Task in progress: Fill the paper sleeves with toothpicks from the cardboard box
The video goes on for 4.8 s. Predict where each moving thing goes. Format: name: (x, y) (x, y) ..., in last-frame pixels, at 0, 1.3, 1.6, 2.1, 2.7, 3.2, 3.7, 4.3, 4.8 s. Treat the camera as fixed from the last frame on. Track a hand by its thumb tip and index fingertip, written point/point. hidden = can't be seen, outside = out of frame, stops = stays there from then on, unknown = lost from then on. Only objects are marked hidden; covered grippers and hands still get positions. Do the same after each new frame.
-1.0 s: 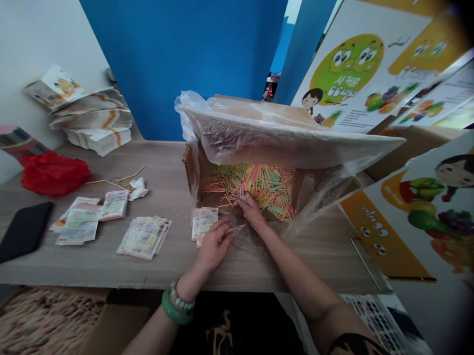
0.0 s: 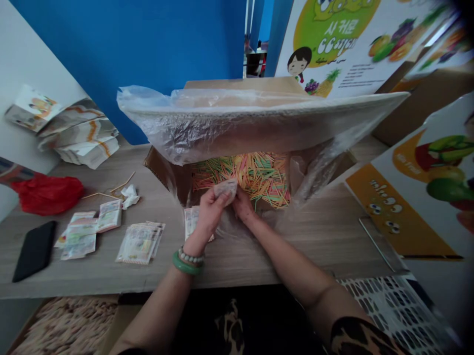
printed paper sleeve: (226, 189) (229, 215) (226, 204) (235, 198) (223, 193) (236, 193) (209, 213) (204, 223) (208, 224)
bunch of colored toothpicks: (240, 192) (238, 199) (236, 191) (234, 189) (233, 187) (230, 191) (226, 195) (222, 201) (207, 206)
left hand: (229, 193)/(230, 187) (233, 214)/(236, 217) (229, 206)/(231, 202) (234, 197)/(234, 202) (226, 194)/(228, 196) (229, 197)/(231, 198) (215, 208)/(213, 205) (214, 218)/(207, 227) (217, 224)/(214, 230)
right hand: (228, 191)/(229, 191) (235, 206)/(233, 206) (228, 191)/(228, 194) unknown

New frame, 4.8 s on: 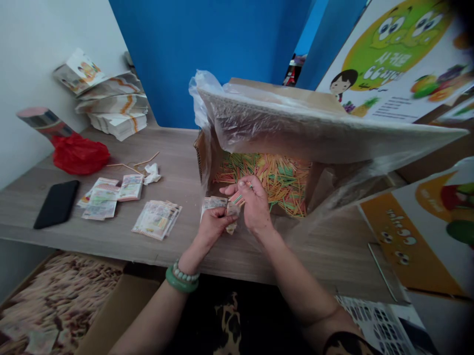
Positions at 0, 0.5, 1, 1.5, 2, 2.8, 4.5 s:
printed paper sleeve: (233, 214) (238, 203) (240, 196) (172, 209) (168, 224) stops
printed paper sleeve: (212, 206) (212, 206) (212, 206) (212, 206) (227, 206) (210, 207) (261, 197)
left hand: (239, 216)/(234, 221) (245, 202)/(245, 206) (243, 192)/(245, 188) (176, 212)/(180, 211) (196, 220)/(199, 216) (216, 203)/(216, 203) (258, 197)/(259, 199)
right hand: (241, 180)/(241, 184) (234, 186)/(229, 190) (245, 198)/(246, 203) (225, 216)/(226, 217) (233, 211)/(230, 211) (229, 178)/(223, 175) unknown

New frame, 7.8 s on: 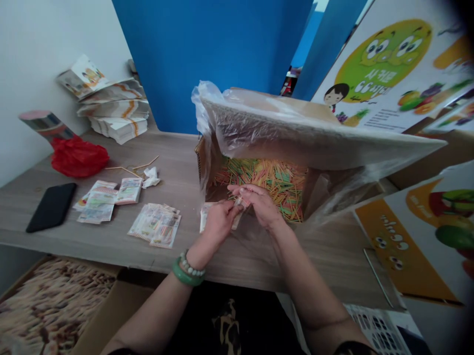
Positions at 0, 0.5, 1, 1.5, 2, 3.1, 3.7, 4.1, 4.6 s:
printed paper sleeve: (236, 212) (249, 189) (249, 186) (233, 192) (179, 237) (172, 218) (165, 231) stops
printed paper sleeve: (207, 214) (207, 214) (207, 214) (207, 214) (207, 214) (209, 216) (213, 214) (230, 224) (249, 226)
bunch of colored toothpicks: (239, 200) (251, 176) (251, 175) (235, 183) hidden hidden hidden hidden hidden
left hand: (245, 206)/(237, 216) (257, 188)/(254, 185) (256, 185)/(252, 182) (238, 192)/(237, 187) (189, 229)/(191, 235) (178, 222)/(178, 216) (214, 221)/(211, 214) (234, 222)/(232, 221) (240, 224)/(245, 226)
right hand: (239, 188)/(234, 193) (255, 172)/(248, 170) (260, 170)/(260, 171) (238, 196)/(234, 195) (211, 234)/(209, 235) (216, 215)/(220, 214) (224, 217)/(216, 219) (251, 200)/(242, 188) (243, 189)/(236, 187)

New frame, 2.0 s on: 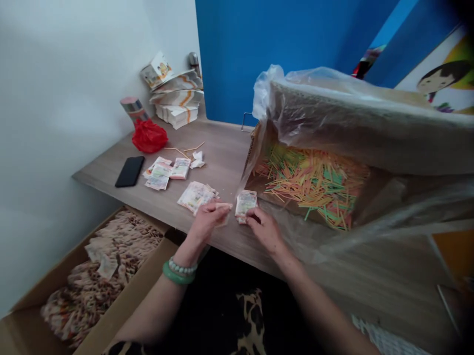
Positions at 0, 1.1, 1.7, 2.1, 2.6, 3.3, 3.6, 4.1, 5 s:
printed paper sleeve: (223, 212) (213, 197) (207, 206) stops
printed paper sleeve: (246, 203) (247, 202) (255, 200) (274, 212) (288, 218) (286, 213) (275, 200) (292, 191) (273, 189)
bunch of colored toothpicks: hidden hidden hidden hidden hidden (311, 163) (291, 179) stops
left hand: (232, 207)/(232, 213) (217, 201)/(218, 197) (253, 206)/(250, 199) (274, 211)/(271, 210) (276, 216)/(280, 219) (278, 214)/(278, 218) (273, 201)/(271, 203) (285, 189)/(290, 188) (273, 187)/(269, 187)
right hand: (247, 218)/(245, 219) (252, 203)/(255, 203) (262, 205)/(253, 206) (292, 195)/(283, 182) (284, 183)/(275, 180) (303, 165)/(301, 162) (287, 177)/(286, 180) unknown

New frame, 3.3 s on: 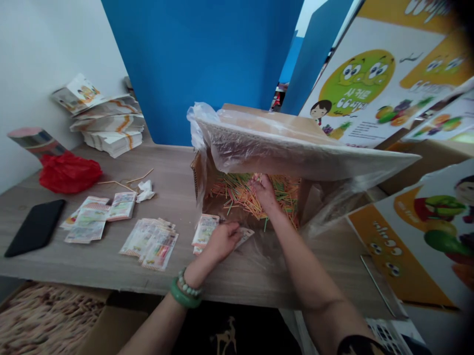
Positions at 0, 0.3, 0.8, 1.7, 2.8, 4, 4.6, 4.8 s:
printed paper sleeve: (243, 236) (229, 226) (244, 210) (225, 215) (227, 214) (225, 226) (223, 230) (220, 226)
bunch of colored toothpicks: (256, 179) (244, 197) (244, 196) (245, 195) (238, 199) (237, 201) (235, 203) (230, 205)
left hand: (238, 234)/(239, 240) (230, 223)/(229, 225) (240, 207)/(244, 205) (228, 210)/(225, 209) (229, 207)/(229, 205) (233, 224)/(227, 229) (233, 228)/(225, 232) (229, 224)/(226, 226)
right hand: (251, 182)/(248, 180) (240, 196)/(240, 198) unknown

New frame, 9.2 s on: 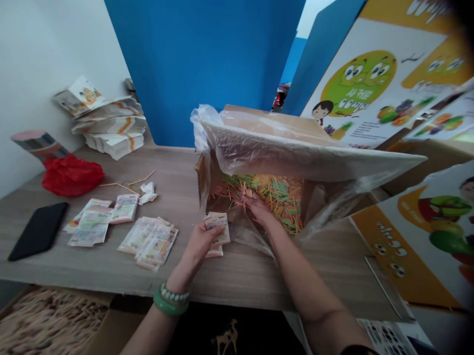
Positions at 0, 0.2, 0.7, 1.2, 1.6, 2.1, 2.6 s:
printed paper sleeve: (217, 227) (228, 211) (239, 195) (247, 240) (240, 240) (243, 202) (234, 209)
bunch of colored toothpicks: (245, 197) (241, 195) (248, 196) (246, 193) (245, 191) (240, 197) (235, 203)
left hand: (228, 228)/(224, 226) (229, 214)/(228, 212) (231, 199)/(232, 194) (243, 245)/(245, 248) (244, 245)/(246, 249) (243, 207)/(246, 202) (229, 211)/(227, 210)
right hand: (241, 195)/(241, 193) (237, 197)/(234, 198) (244, 196)/(239, 196) (241, 211)/(236, 207) (240, 192)/(238, 191) unknown

